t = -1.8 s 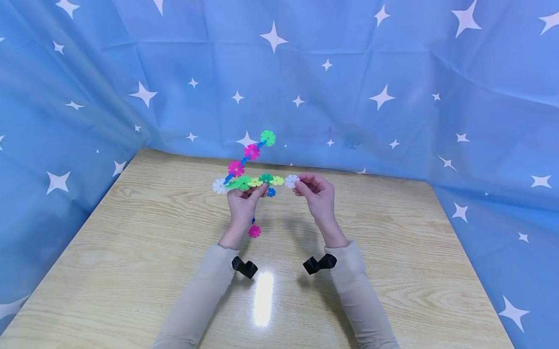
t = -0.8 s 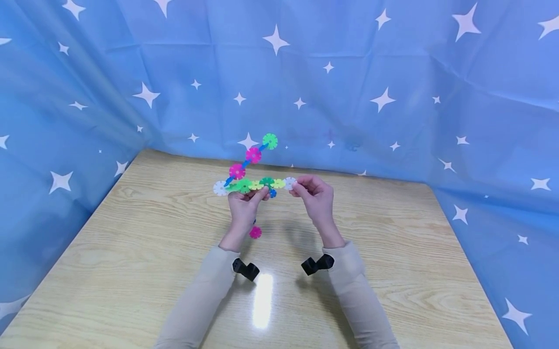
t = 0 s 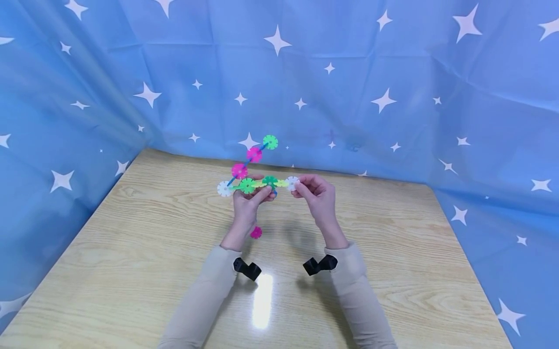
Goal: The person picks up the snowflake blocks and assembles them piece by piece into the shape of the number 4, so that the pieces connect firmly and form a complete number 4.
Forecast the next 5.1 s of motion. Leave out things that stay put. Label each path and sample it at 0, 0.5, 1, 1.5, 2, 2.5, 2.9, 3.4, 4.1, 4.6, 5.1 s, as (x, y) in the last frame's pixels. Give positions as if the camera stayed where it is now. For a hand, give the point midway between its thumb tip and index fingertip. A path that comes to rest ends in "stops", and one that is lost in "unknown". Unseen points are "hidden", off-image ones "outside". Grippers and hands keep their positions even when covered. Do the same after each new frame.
white snowflake block: (293, 183) (292, 183) (288, 182) (279, 180) (281, 181) (284, 181) (282, 180) (285, 180) (289, 179) (288, 178) (282, 174)
left hand: (274, 183) (275, 181) (272, 182) (261, 180) (261, 182) (265, 182) (263, 182) (266, 182) (272, 182) (273, 183) (267, 179)
right hand: (303, 183) (304, 181) (300, 177) (282, 190) (280, 191) (283, 199) (284, 197) (292, 198) (287, 197) (284, 198) (279, 200)

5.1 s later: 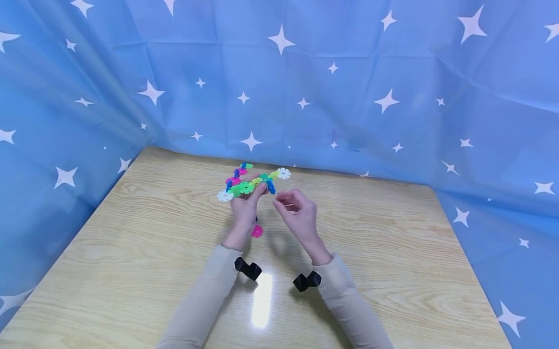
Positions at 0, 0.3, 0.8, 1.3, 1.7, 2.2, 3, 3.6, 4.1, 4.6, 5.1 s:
pink snowflake block: (257, 231) (257, 231) (257, 230) (260, 231) (273, 217) (280, 202) (277, 203) (277, 204) stops
right hand: (281, 200) (268, 220) (263, 233) (269, 228) (283, 216) (289, 203) (287, 203) (286, 205) (287, 207) (284, 208) (281, 205)

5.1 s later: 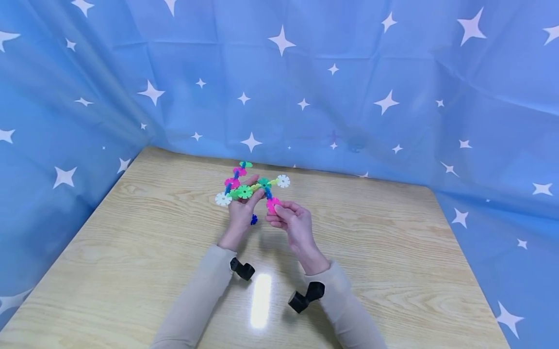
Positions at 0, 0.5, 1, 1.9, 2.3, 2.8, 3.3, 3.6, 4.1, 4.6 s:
multicolored snowflake block assembly: (247, 189) (249, 190) (249, 192) (252, 185) (252, 181) (242, 178) (240, 178) (240, 177) (240, 178) (245, 178)
pink snowflake block: (273, 206) (276, 207) (276, 209) (274, 204) (274, 202) (262, 198) stops
dark blue snowflake block: (253, 220) (253, 220) (253, 220) (253, 220) (253, 220) (253, 220) (252, 219) (258, 216) (280, 195) (290, 164)
right hand: (282, 206) (284, 207) (283, 209) (281, 206) (281, 205) (268, 211) (258, 221) (264, 217) (289, 193) (301, 162)

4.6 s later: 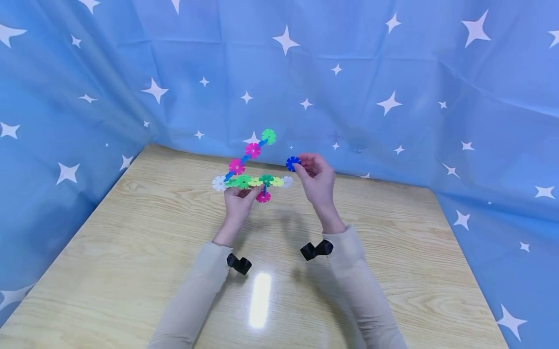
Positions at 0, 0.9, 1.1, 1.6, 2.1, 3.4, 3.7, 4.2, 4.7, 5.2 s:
multicolored snowflake block assembly: (247, 177) (253, 179) (253, 179) (252, 176) (253, 177) (257, 178) (257, 176) (261, 172) (268, 180) (269, 184)
white snowflake block: (287, 181) hidden hidden hidden hidden hidden hidden hidden (293, 216) (292, 223)
light blue snowflake block: (265, 190) (269, 192) (270, 193) (268, 191) (269, 195) (273, 197) (270, 197) (273, 193) (273, 205) (273, 209)
pink snowflake block: (264, 197) (266, 198) (267, 200) (268, 200) (267, 203) (270, 205) (267, 206) (269, 200) (265, 213) (265, 218)
dark blue snowflake block: (293, 164) (274, 172) (272, 173) (273, 171) (277, 174) (282, 174) (283, 177) (285, 174) (286, 187) (285, 192)
left hand: (268, 186) (271, 186) (271, 187) (274, 185) (276, 187) (278, 188) (278, 188) (280, 185) (282, 197) (282, 203)
right hand: (303, 162) (278, 172) (276, 174) (280, 177) (283, 179) (288, 180) (290, 180) (294, 173) (296, 187) (293, 191)

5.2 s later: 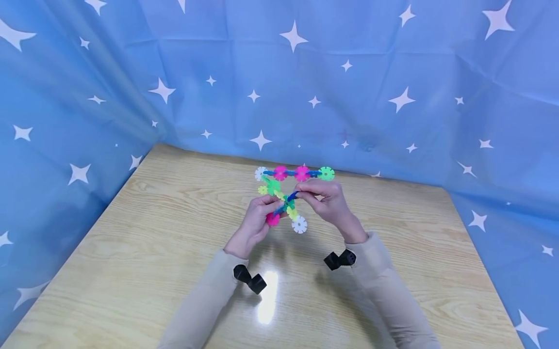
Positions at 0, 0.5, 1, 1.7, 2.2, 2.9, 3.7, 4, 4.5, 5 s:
multicolored snowflake block assembly: (277, 185) (282, 190) (284, 195) (285, 196) (277, 191) (277, 190) (276, 185) (275, 183) (252, 179) (240, 181)
white snowflake block: (300, 225) (298, 227) (299, 235) (301, 237) (307, 223) (310, 212) (311, 211) (303, 205) (292, 196) (278, 198)
light blue snowflake block: (280, 210) (280, 211) (283, 218) (284, 220) (285, 215) (288, 211) (289, 207) (289, 205) (268, 197) (256, 199)
pink snowflake block: (273, 219) (269, 219) (272, 225) (273, 228) (278, 224) (283, 220) (286, 216) (286, 214) (266, 208) (253, 210)
dark blue snowflake block: (293, 196) (298, 199) (301, 206) (305, 206) (309, 198) (301, 195) (302, 185) (301, 184) (275, 177) (263, 178)
left hand: (289, 204) (293, 205) (296, 212) (294, 214) (295, 209) (295, 202) (296, 198) (296, 197) (274, 190) (261, 191)
right hand: (301, 192) (307, 199) (311, 205) (315, 206) (316, 194) (306, 187) (307, 186) (307, 184) (312, 172) (273, 188)

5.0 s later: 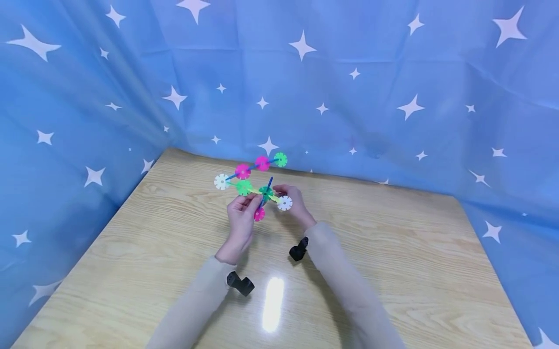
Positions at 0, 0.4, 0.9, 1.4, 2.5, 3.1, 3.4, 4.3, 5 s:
multicolored snowflake block assembly: (247, 185) (247, 186) (250, 186) (255, 186) (270, 192) (270, 193) stops
white snowflake block: (285, 203) (285, 203) (288, 204) (293, 206) (304, 217) stops
light blue snowflake block: (263, 204) (263, 203) (266, 204) (270, 206) (282, 213) stops
pink snowflake block: (259, 214) (259, 214) (263, 215) (266, 217) (276, 223) (277, 223) (277, 222) (279, 223) (282, 222)
dark blue snowflake block: (270, 183) (269, 183) (273, 184) (278, 186) (293, 195) (294, 196) (295, 195) (298, 198) (299, 197)
yellow snowflake block: hidden hidden hidden (295, 194) (302, 182) (301, 185) (300, 186) (307, 188) (307, 188)
left hand: (268, 196) (267, 196) (271, 197) (275, 199) (288, 207) (288, 208) (290, 205) stops
right hand: (280, 193) (276, 198) (284, 200) (304, 192) (312, 178) (311, 182) (311, 184) (320, 186) (319, 187)

